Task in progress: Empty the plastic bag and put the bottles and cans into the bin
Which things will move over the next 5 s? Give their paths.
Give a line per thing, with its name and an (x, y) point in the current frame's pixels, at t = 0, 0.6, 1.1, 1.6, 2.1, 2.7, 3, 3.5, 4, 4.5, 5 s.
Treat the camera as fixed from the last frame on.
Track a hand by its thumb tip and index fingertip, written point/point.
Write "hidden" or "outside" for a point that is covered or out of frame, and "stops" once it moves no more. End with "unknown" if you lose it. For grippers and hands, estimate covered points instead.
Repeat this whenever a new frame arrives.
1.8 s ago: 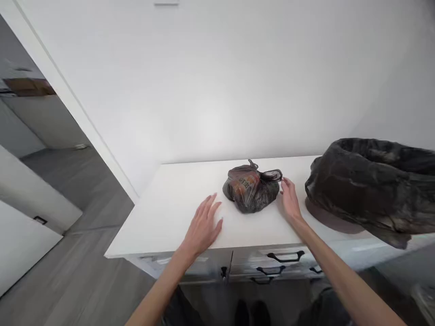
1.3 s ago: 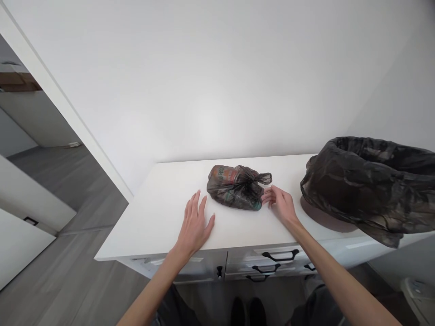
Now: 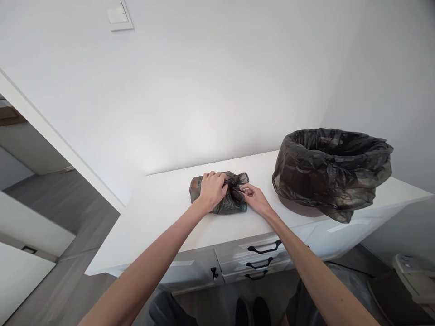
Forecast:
black plastic bag: (223, 196) (195, 220) (163, 255) (118, 279) (133, 272) (169, 264) (176, 251) (186, 242) (194, 235) (190, 236) (183, 232)
clear plastic bottle with teal cap: hidden hidden hidden hidden hidden hidden hidden hidden hidden (177, 235) (68, 229)
left hand: (224, 185)/(227, 183) (191, 182)/(188, 176) (185, 182)/(187, 184) (198, 236)/(200, 232) (204, 237)/(214, 228) (189, 262)/(193, 260) (178, 258)/(186, 248) (187, 246)/(194, 239) (192, 234)/(213, 224) (179, 242)/(188, 229) (48, 219)/(42, 207)
right hand: (238, 191)/(240, 192) (233, 220)/(240, 218) (235, 248)/(230, 249) (220, 248)/(207, 231) (227, 230)/(228, 216) (247, 233)/(247, 220) (242, 227)/(242, 217) (246, 212)/(243, 214) (245, 212)/(244, 215) stops

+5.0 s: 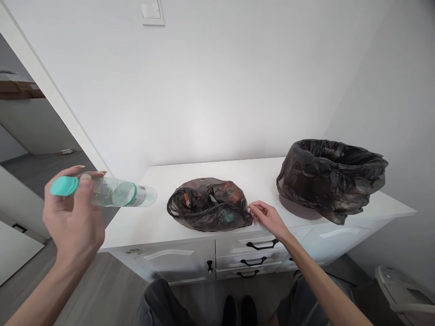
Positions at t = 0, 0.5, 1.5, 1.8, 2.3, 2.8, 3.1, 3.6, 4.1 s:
black plastic bag: (210, 206) (212, 213) (213, 214) (214, 214) (214, 205) (215, 206) (216, 207) (211, 212) (210, 211)
clear plastic bottle with teal cap: (109, 192) (138, 189) (146, 179) stops
orange soda can: hidden hidden hidden hidden hidden (195, 198) (186, 199) (136, 209) (141, 201)
left hand: (96, 180)/(87, 170) (143, 176)/(134, 172) unknown

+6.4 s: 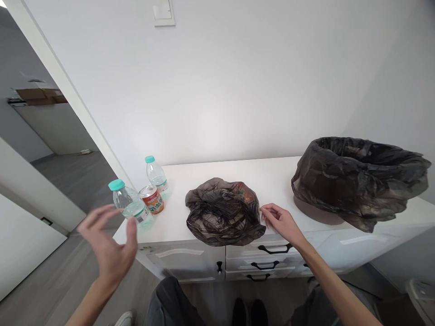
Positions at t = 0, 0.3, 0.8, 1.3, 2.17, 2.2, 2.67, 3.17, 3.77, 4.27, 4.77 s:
black plastic bag: (224, 212) (226, 210) (232, 206) (235, 202) (233, 209) (232, 210) (232, 210) (233, 209) (234, 214) (229, 229) (211, 247)
orange soda can with open top: hidden hidden hidden (252, 192) (125, 237) (121, 238) (126, 232) (132, 220) stops
left hand: (143, 218)/(138, 207) (218, 232)/(230, 226) (239, 202)/(249, 196) (245, 196)/(255, 189) (140, 238)/(124, 230) (137, 238)/(120, 231) (139, 229)/(121, 224) unknown
right hand: (262, 209)/(261, 213) (265, 208)/(263, 211) (260, 212)/(261, 214) (262, 206)/(265, 212) (260, 211)/(266, 218) (259, 211)/(266, 218) (260, 211)/(265, 218) (260, 211)/(266, 218) (265, 216)/(270, 222) (277, 252)/(281, 256) (262, 212)/(261, 213)

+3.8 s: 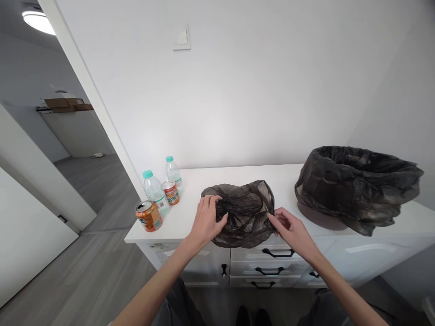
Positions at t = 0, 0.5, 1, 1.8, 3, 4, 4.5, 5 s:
black plastic bag: (241, 214) (237, 227) (220, 243) (217, 236) (239, 227) (229, 223) (233, 222) (231, 215)
left hand: (220, 216)/(221, 206) (188, 206)/(194, 205) (167, 235)/(169, 225) (205, 253)/(209, 241) (198, 223)/(201, 227) (216, 208)/(219, 196) (222, 280)/(235, 240) (198, 232)/(209, 222)
right hand: (271, 216)/(275, 223) (281, 249)/(286, 254) (268, 214)/(267, 215) (228, 217)/(225, 205) (272, 203)/(266, 203) (268, 203)/(275, 207) (272, 201)/(277, 205) (269, 242)/(261, 222)

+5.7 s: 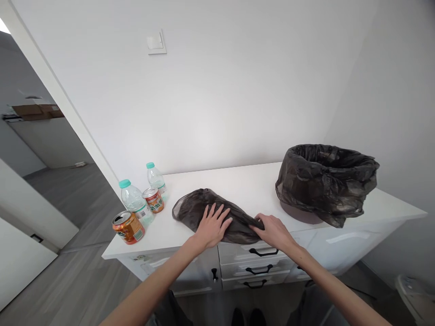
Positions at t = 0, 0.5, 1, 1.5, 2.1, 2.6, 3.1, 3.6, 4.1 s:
black plastic bag: (217, 217) (222, 241) (198, 240) (195, 230) (210, 223) (206, 218) (213, 201) (226, 189) (255, 180)
left hand: (231, 224)/(232, 210) (209, 222)/(215, 213) unknown
right hand: (252, 224)/(255, 223) (248, 266)/(247, 273) (200, 209)/(199, 217) (200, 243)/(202, 222) (218, 218)/(217, 210) (220, 220)/(220, 208) (210, 218)/(211, 207) (215, 209)/(222, 198) (249, 192)/(253, 185)

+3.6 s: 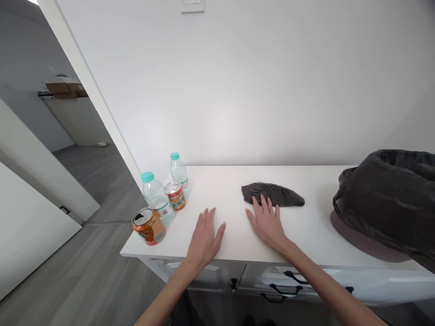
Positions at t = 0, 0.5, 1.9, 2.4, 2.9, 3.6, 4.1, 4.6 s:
black plastic bag: (272, 194) (301, 185) (321, 189) stops
brown bin with black liner: (386, 207) (386, 207) (386, 207) (405, 206) (345, 204) (252, 200) (258, 200) (258, 200)
left hand: (223, 225)/(216, 210) (225, 228)/(219, 211) (222, 229)/(221, 214) (222, 230)/(220, 215) (221, 230)/(220, 215) (221, 230)/(221, 215) (202, 208)/(208, 192) (183, 160)/(183, 155)
right hand: (246, 212)/(253, 199) (284, 196)/(288, 188) (311, 218)/(302, 196) (389, 178)/(399, 172) unknown

